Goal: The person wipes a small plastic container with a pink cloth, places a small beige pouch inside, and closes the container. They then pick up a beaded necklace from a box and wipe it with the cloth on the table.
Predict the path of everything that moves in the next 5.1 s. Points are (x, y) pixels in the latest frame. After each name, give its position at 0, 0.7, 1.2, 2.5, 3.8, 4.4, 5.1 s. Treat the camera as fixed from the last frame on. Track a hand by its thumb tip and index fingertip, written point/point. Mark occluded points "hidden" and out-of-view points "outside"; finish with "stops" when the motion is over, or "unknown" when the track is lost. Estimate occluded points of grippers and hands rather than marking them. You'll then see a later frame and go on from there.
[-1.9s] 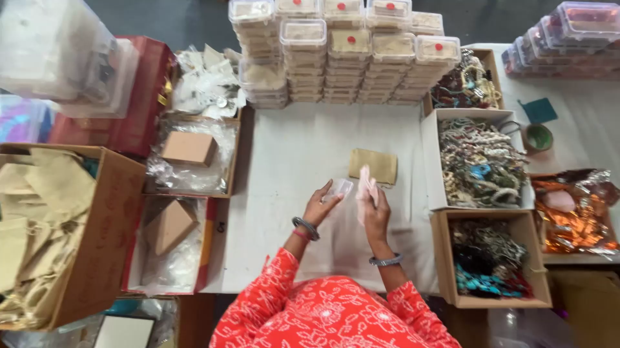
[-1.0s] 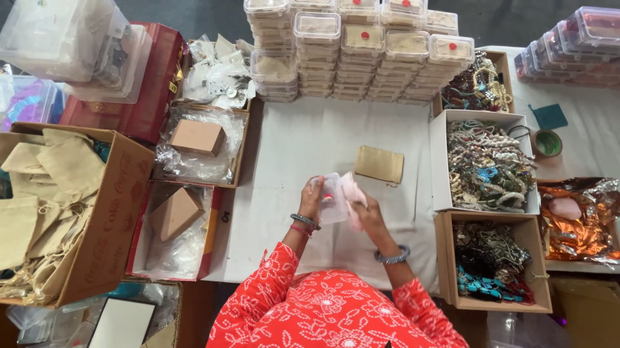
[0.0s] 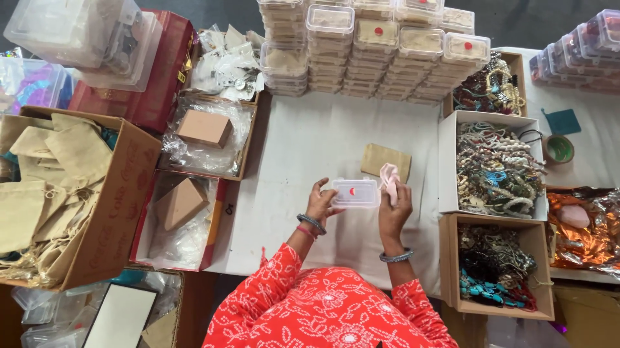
small clear plastic container: (355, 193) (343, 186) (340, 190) (351, 193) (344, 194) (346, 190) (356, 200)
pink cloth: (389, 182) (344, 190) (333, 209) (376, 186) (361, 208) (368, 210) (362, 209)
left hand: (335, 189)/(330, 183) (326, 189)/(330, 189) (327, 189)/(331, 188) (347, 200)/(340, 170) (336, 187)/(321, 170) (350, 203)/(335, 180) (359, 212)/(351, 194)
right hand: (384, 187)/(392, 180) (348, 209)/(351, 187) (341, 225)/(331, 207) (378, 196)/(377, 180) (357, 200)/(358, 193) (368, 202)/(368, 195) (361, 199)/(360, 191)

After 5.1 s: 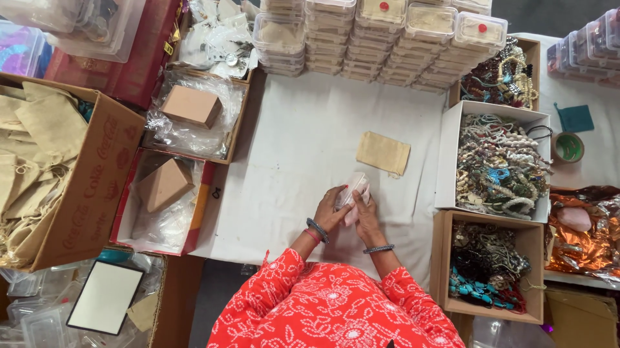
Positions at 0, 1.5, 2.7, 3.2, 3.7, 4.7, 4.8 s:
small clear plastic container: (351, 191) (328, 169) (324, 171) (330, 162) (333, 166) stops
pink cloth: (356, 201) (334, 175) (336, 199) (340, 173) (329, 221) (338, 182) (338, 182)
left hand: (352, 204)/(345, 185) (321, 174)/(327, 161) (316, 176)/(327, 166) (330, 165)/(335, 163) stops
right hand: (355, 191)/(355, 183) (336, 184)/(335, 170) (337, 188)/(336, 175) (343, 193)/(339, 181) (329, 209)/(325, 200) (339, 195)/(341, 177) (338, 195)/(341, 182)

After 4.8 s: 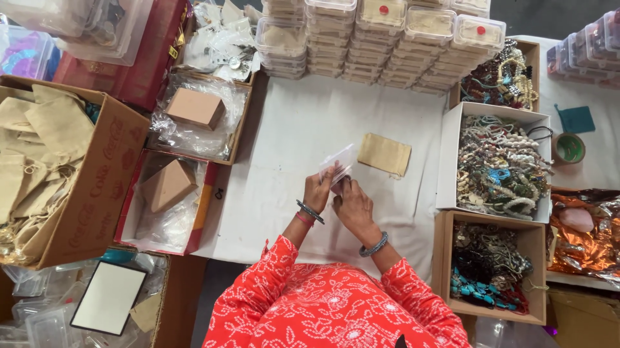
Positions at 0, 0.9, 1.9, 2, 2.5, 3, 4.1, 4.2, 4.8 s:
small clear plastic container: (337, 166) (321, 174) (340, 172) (338, 174) (325, 174) (342, 184) (345, 182) (345, 185) (338, 176)
pink cloth: (339, 184) (372, 186) (341, 203) (355, 188) (358, 189) (373, 168) (331, 204) (334, 209) (343, 185)
left hand: (333, 167)/(339, 163) (299, 158)/(320, 158) (322, 163)/(334, 159) (323, 163)/(336, 159) (303, 167)/(315, 161) (317, 177)/(331, 173) (338, 189)/(351, 195) (329, 182)/(351, 190) (335, 170)/(344, 168)
right hand: (339, 197)/(341, 184) (377, 186)/(377, 168) (358, 179)/(341, 174) (376, 168)/(356, 161) (360, 190)/(363, 178) (370, 181)/(373, 162) (339, 219)/(332, 209) (340, 223)/(334, 212) (345, 191)/(346, 179)

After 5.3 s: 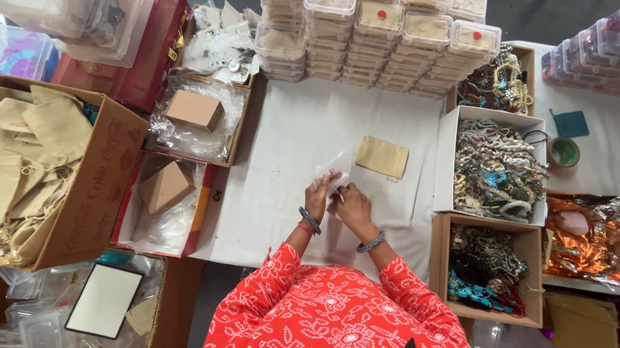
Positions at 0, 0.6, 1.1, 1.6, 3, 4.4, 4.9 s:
small clear plastic container: (332, 174) (333, 186) (335, 190) (334, 192) (333, 188) (344, 192) (344, 192)
pink cloth: (335, 196) (371, 194) (343, 172) (333, 184) (327, 182) (327, 203) (329, 215)
left hand: (325, 173)/(338, 174) (329, 174)/(315, 165) (329, 203)/(314, 179) (328, 205)/(317, 181) (326, 206)/(318, 180) (328, 219)/(320, 184) (333, 220)/(319, 184)
right hand: (336, 197)/(338, 194) (374, 185)/(372, 179) (350, 178)/(344, 168) (338, 189)/(330, 183) (331, 186)/(325, 180) (332, 211)/(327, 196) (335, 216)/(331, 211)

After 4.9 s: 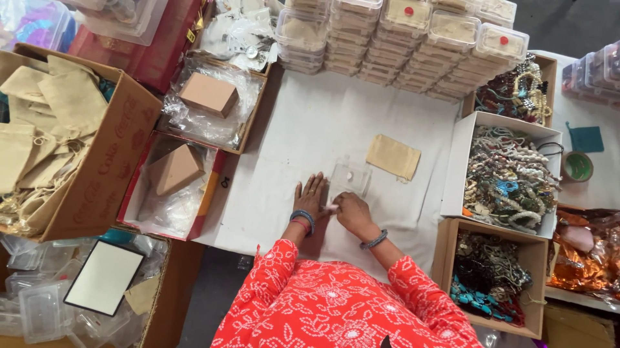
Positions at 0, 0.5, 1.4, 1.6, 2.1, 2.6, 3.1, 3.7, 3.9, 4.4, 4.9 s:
small clear plastic container: (348, 187) (347, 187) (343, 173) (346, 169) (351, 170) (365, 173) (358, 166) (333, 166) (345, 177) (354, 180) (353, 181)
pink cloth: (331, 208) (331, 203) (348, 201) (353, 200) (360, 204) (369, 196) (378, 188) (399, 195) (385, 195) (371, 199) (389, 197)
left hand: (335, 213)/(324, 177) (318, 207)/(323, 183) (333, 181)/(337, 176) (334, 179)/(338, 174) (338, 169)/(339, 172) (350, 176)/(348, 177) (342, 171)/(345, 171) (310, 159)/(322, 158) (323, 167)/(334, 169) (337, 168)/(341, 160) (340, 171)/(334, 161)
right hand: (338, 210)/(334, 205) (330, 215)/(324, 201) (341, 190)/(337, 183) (344, 193)/(342, 177) (349, 203)/(337, 196) (337, 209)/(337, 200) (353, 197)/(353, 182) (381, 192)/(384, 179) (374, 184)/(367, 172) (375, 176)/(350, 173) (378, 180)/(372, 174)

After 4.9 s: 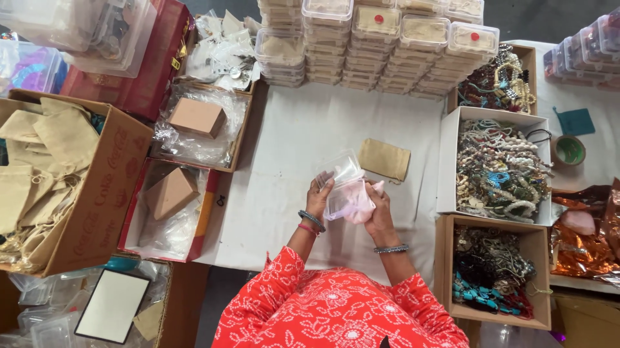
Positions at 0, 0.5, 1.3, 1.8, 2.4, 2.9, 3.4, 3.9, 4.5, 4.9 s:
small clear plastic container: (343, 189) (335, 189) (346, 192) (333, 180) (326, 170) stops
pink cloth: (361, 204) (378, 195) (358, 204) (400, 214) (411, 236) stops
small beige pouch: (385, 159) (385, 159) (385, 159) (385, 159) (381, 160) (392, 180) (365, 201) (360, 207) (355, 207) (355, 208)
left hand: (332, 180)/(326, 171) (322, 188)/(322, 190) (340, 194)/(344, 191) (322, 171)/(322, 172) (312, 203)/(307, 181) (349, 194)/(334, 171) (357, 199)/(362, 199) (345, 191)/(356, 198) (345, 194)/(350, 197) (346, 200)/(347, 198)
right hand: (369, 185)/(363, 179) (374, 194)/(372, 186) (357, 208)/(352, 200) (393, 225)/(396, 211) (393, 171)/(402, 171) (398, 181)/(402, 176) (383, 199)/(382, 192) (374, 212)/(368, 205) (383, 211)/(393, 190) (365, 210)/(364, 207)

